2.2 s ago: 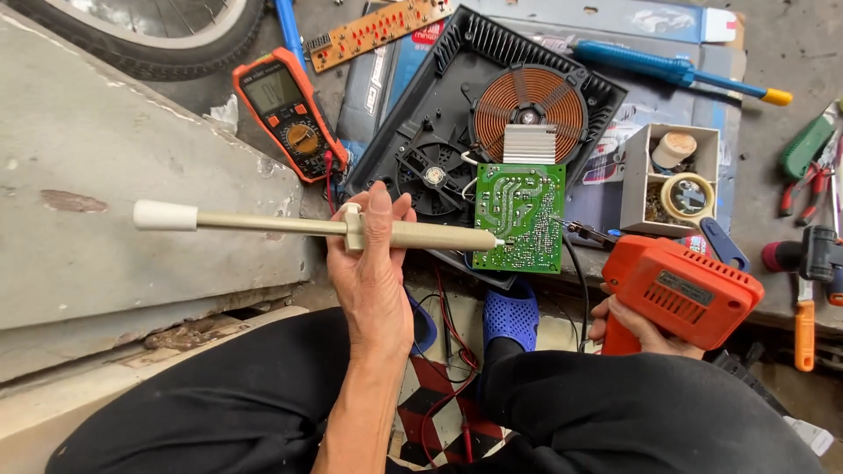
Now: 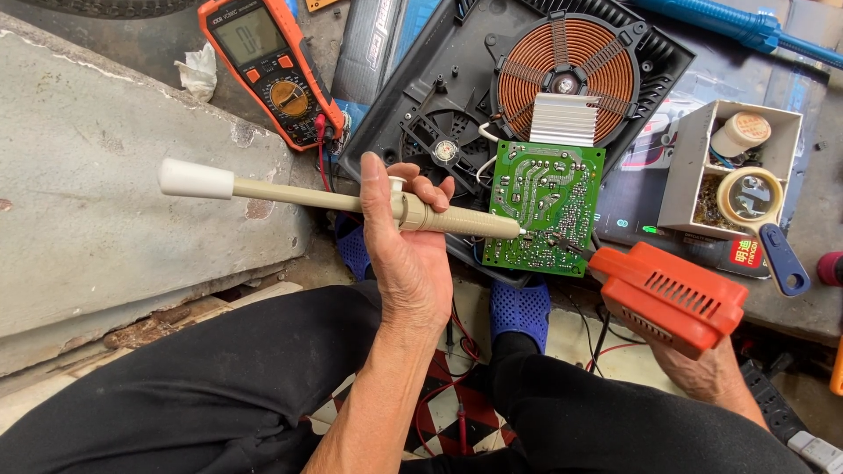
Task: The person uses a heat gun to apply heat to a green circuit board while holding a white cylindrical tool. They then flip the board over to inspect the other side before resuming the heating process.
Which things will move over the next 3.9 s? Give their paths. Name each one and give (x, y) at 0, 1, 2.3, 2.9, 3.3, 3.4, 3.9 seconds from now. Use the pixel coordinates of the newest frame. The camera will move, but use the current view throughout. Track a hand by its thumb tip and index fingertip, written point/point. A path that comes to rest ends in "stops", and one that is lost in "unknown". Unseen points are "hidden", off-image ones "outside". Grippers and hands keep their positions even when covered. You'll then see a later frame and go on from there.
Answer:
orange soldering gun: (669, 298) (666, 274) (658, 266) (648, 268) (652, 264) (653, 262) (668, 266)
beige desoldering pump with white cap: (362, 205) (363, 211) (371, 209) (374, 211) stops
left hand: (363, 167)/(410, 170) (373, 181)/(419, 183) (383, 180)/(426, 183) stops
right hand: (612, 441)/(613, 432) (602, 292)/(599, 292) (593, 288)/(602, 287) (587, 296)/(602, 289) (590, 290)/(598, 291) (589, 289)/(600, 283) (604, 285)/(607, 284)

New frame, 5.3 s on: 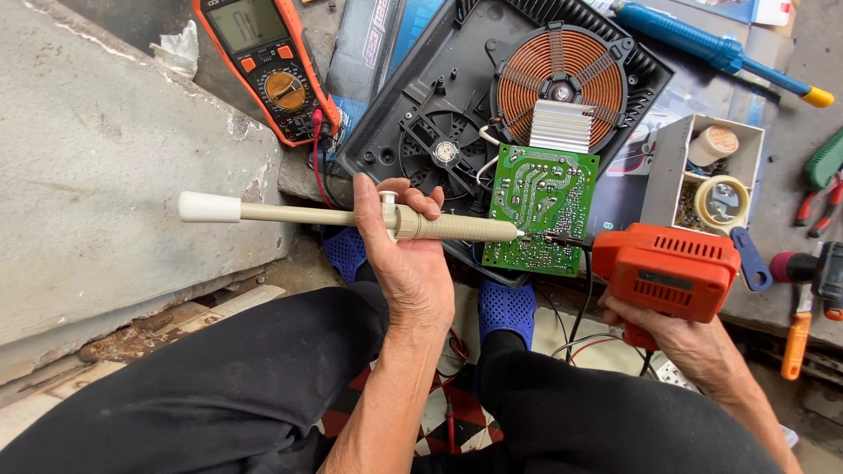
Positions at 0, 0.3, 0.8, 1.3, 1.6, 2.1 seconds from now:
orange soldering gun: (663, 273) (651, 280) (641, 293) (638, 293) (636, 291) (635, 284)
beige desoldering pump with white cap: (362, 220) (345, 221) (339, 220) (336, 218) (341, 204) (351, 208)
left hand: (355, 190)/(403, 191) (340, 180)/(388, 177) (345, 173)/(395, 179) (355, 171)/(403, 176) (382, 153)/(419, 161) (432, 153)/(434, 178)
right hand: (616, 299)/(609, 291) (639, 301)/(640, 271) (610, 297)/(602, 263) (618, 300)/(610, 256) (629, 293)/(625, 249) (633, 274)/(632, 228)

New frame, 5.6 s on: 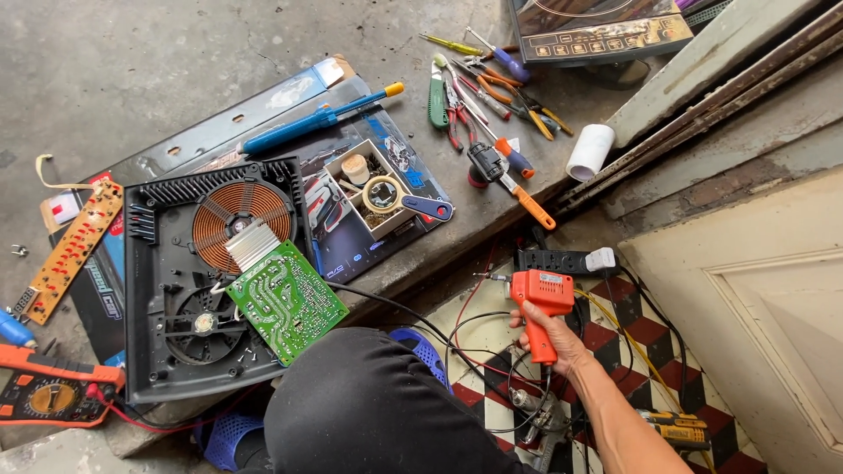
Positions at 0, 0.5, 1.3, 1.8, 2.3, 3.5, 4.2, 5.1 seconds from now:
orange soldering gun: (540, 295) (535, 279) (497, 252) stops
green circuit board with heatsink: (286, 302) (286, 302) (316, 250) (318, 253) (316, 249) (319, 248) (321, 249) (311, 260)
right hand: (524, 306)/(513, 313) (516, 291)/(515, 295) (306, 258)/(313, 249) (313, 259)/(319, 256) (297, 257)/(293, 262) (263, 273)/(262, 268) (276, 273)/(276, 267) (263, 253)/(256, 264)

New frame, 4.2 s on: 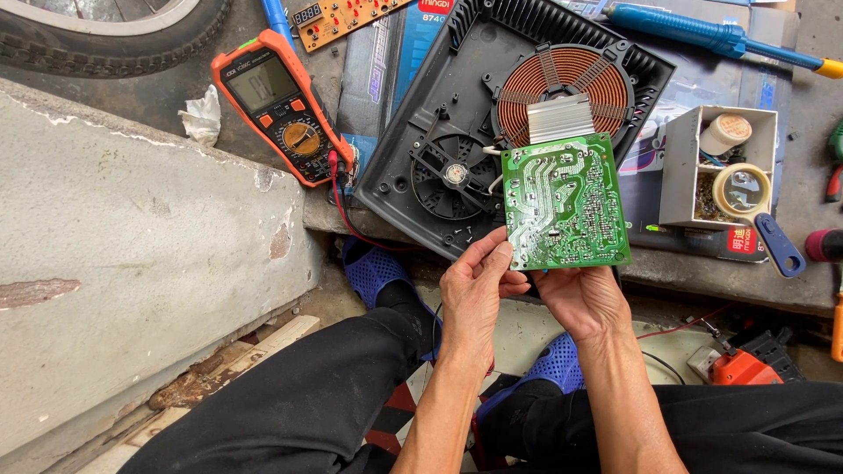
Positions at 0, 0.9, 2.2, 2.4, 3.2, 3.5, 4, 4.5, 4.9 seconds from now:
green circuit board with heatsink: (564, 201) (547, 205) (531, 194) (511, 193) (432, 189) (416, 192) (409, 198) (404, 203) (408, 209)
left hand: (507, 248)/(506, 231) (494, 246)/(493, 229) (483, 248)/(484, 229) (484, 247)/(484, 226) (483, 250)/(476, 240) (483, 256)/(475, 242) (496, 263)/(483, 229) (494, 258)/(490, 237) (505, 262)/(496, 245)
right hand: (573, 230)/(568, 217) (615, 216)/(580, 212) (627, 228)/(562, 220) (593, 234)/(539, 226) (524, 238)/(517, 203) (517, 238)/(512, 200) (516, 242)/(506, 204) (523, 243)/(509, 202) (532, 244)/(519, 203)

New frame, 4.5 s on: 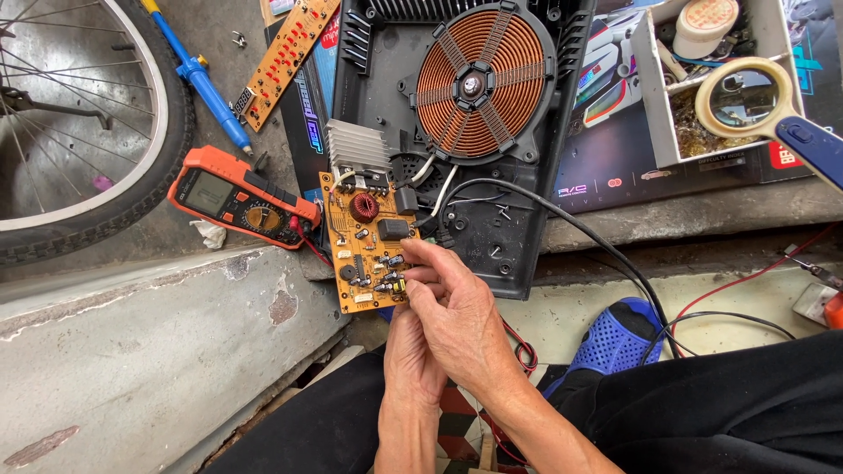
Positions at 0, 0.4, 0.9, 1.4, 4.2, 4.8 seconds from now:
orange soldering gun: (834, 311) (834, 311) (834, 311) (834, 311) outside (644, 282)
green circuit board with heatsink: (367, 240) (375, 241) (433, 212) (464, 218) (437, 199) (414, 211)
left hand: (437, 286)/(432, 262) (449, 288)/(442, 268) (402, 271)/(399, 253) (425, 308)/(461, 299) (423, 234)/(427, 226) (386, 258)/(401, 227)
right hand: (417, 288)/(399, 244) (422, 287)/(402, 245) (480, 232)/(440, 226) (546, 233)/(524, 231) outside (512, 334)/(535, 238)

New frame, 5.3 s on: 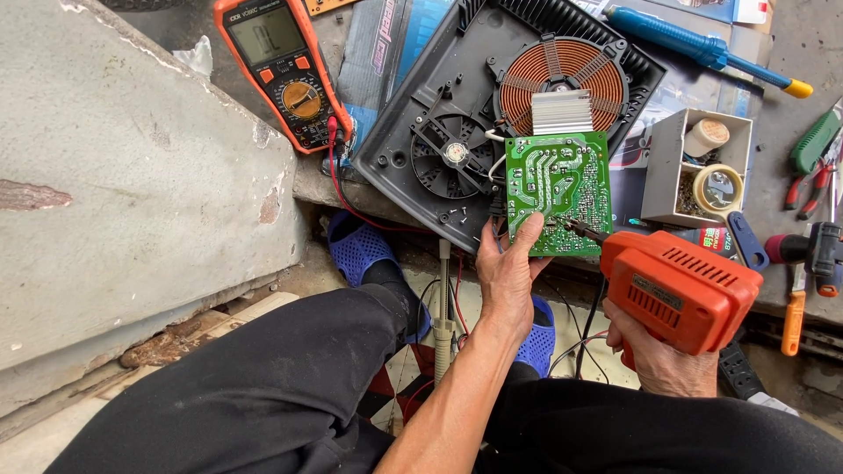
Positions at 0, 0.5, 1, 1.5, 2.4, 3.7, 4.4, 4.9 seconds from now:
left hand: (535, 219)/(506, 206) (537, 221)/(506, 209) (537, 221)/(507, 208) (536, 220)/(496, 213) (539, 222)/(492, 222) (538, 222)/(493, 221) (539, 219)/(508, 211) (538, 219)/(499, 214)

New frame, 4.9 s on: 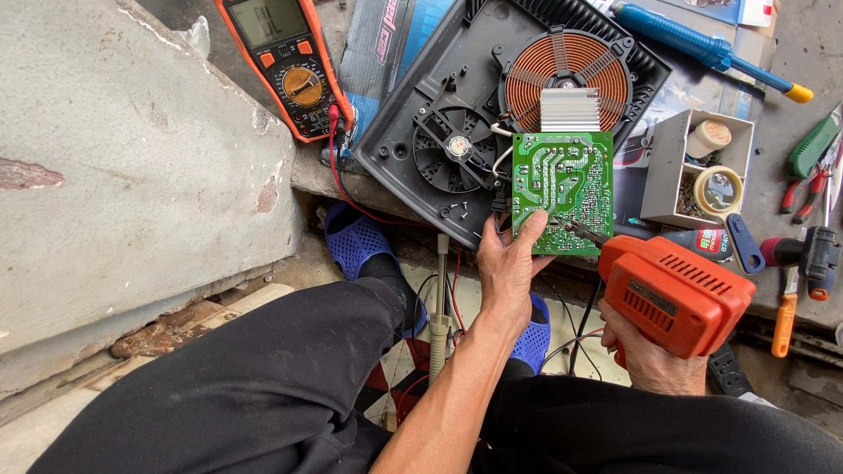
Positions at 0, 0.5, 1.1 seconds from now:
orange soldering gun: (672, 292) (690, 298) (690, 298)
left hand: (540, 215)/(499, 209) (543, 216)/(516, 205) (545, 215)/(536, 206)
right hand: (603, 304)/(633, 254) (615, 308)/(656, 253) (616, 307)/(661, 252)

